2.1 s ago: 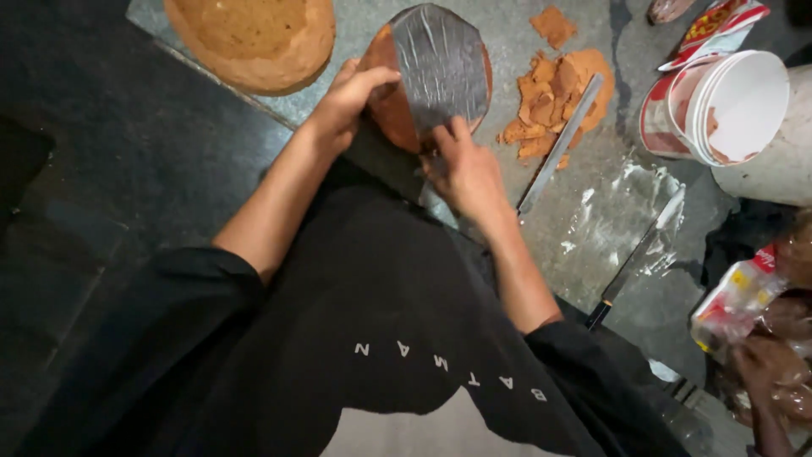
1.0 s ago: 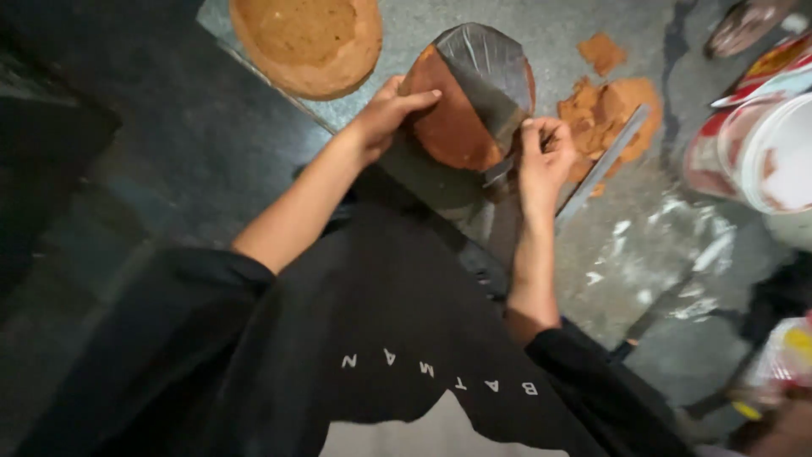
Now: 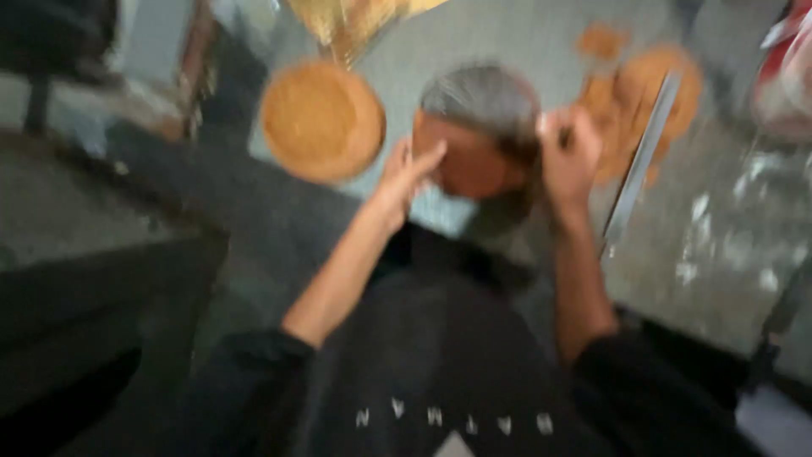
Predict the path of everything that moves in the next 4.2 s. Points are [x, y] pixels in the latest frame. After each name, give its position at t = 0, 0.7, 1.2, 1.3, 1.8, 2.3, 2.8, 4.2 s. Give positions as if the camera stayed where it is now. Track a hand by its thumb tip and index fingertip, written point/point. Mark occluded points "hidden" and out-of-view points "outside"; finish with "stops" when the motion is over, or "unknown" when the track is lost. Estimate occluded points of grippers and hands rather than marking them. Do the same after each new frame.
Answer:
round brown sponge cake with dark underside: [477, 132] [486, 129] [452, 136] [444, 138] [448, 139] [431, 163] [436, 156] [439, 157]
dark baking liner sheet: [485, 104] [520, 112] [514, 120] [514, 116] [551, 40] outside hidden hidden
narrow dark strip of baking liner: hidden hidden hidden hidden [497, 157] [468, 182] [478, 168] [494, 170]
left hand: [438, 146]/[429, 133] [468, 130]/[445, 88] [427, 125]/[411, 108] [420, 131]/[402, 113] [425, 136]/[396, 117] [414, 156]/[385, 134] [417, 148]/[394, 128] [415, 160]/[396, 128]
right hand: [543, 122]/[548, 127] [552, 137]/[554, 140] [561, 115]/[563, 122] [561, 90]/[566, 96] outside outside outside [507, 130]/[503, 122]

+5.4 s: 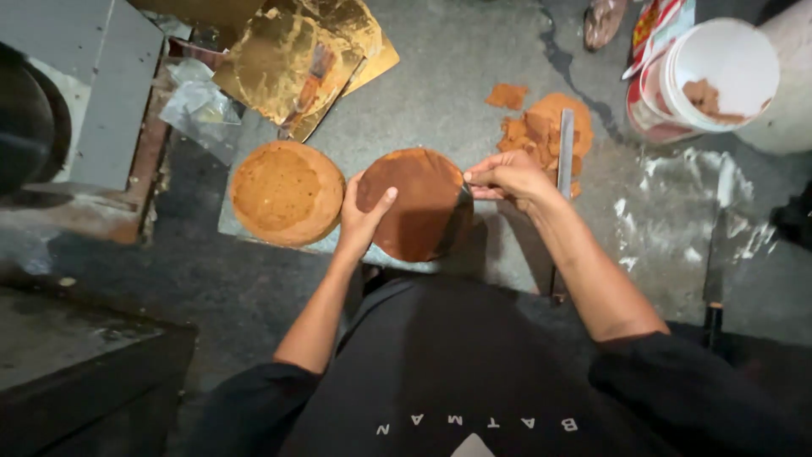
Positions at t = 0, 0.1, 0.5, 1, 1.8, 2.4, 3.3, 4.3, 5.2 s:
round brown sponge cake with dark underside: [414, 204] [413, 205] [410, 209] [415, 202] [428, 210] [436, 205] [417, 175] [411, 178] [453, 162]
narrow dark strip of baking liner: [459, 218] [459, 221] [450, 225] [459, 215] [476, 225] [481, 222] [514, 223] [565, 197] hidden
long serrated cake knife: [563, 190] [563, 190] [563, 190] [563, 190] [563, 190] [563, 190] [563, 190] [563, 190] [553, 176]
left hand: [393, 191]/[374, 170] [391, 192]/[372, 172] [389, 196]/[372, 177] [390, 194]/[372, 179] [395, 214]/[378, 180] [405, 220]/[387, 173] [389, 179]/[371, 175] [400, 184]/[379, 168] [470, 245]/[478, 194]
right hand: [471, 176]/[469, 176] [468, 180]/[467, 181] [462, 186]/[461, 189] [477, 176]/[476, 178] [496, 197]/[492, 193] [490, 214]/[488, 215] [577, 215]/[579, 214] [550, 192]/[563, 181] [544, 228]/[555, 215]

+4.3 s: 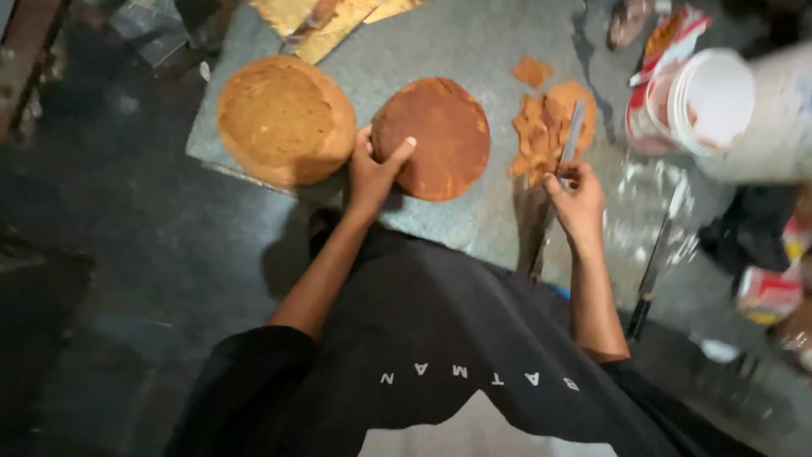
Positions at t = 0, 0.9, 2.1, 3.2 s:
round brown sponge cake with dark underside: [430, 138] [481, 130] [464, 123] [464, 123]
long serrated cake knife: [558, 178] [550, 160] [496, 131] [486, 176]
left hand: [409, 144]/[385, 122] [471, 218]/[489, 168] [484, 129]/[476, 87] [469, 123]/[458, 81]
right hand: [549, 177]/[562, 168] [536, 211]/[546, 200] [498, 163]/[493, 191] [489, 207]/[489, 232]

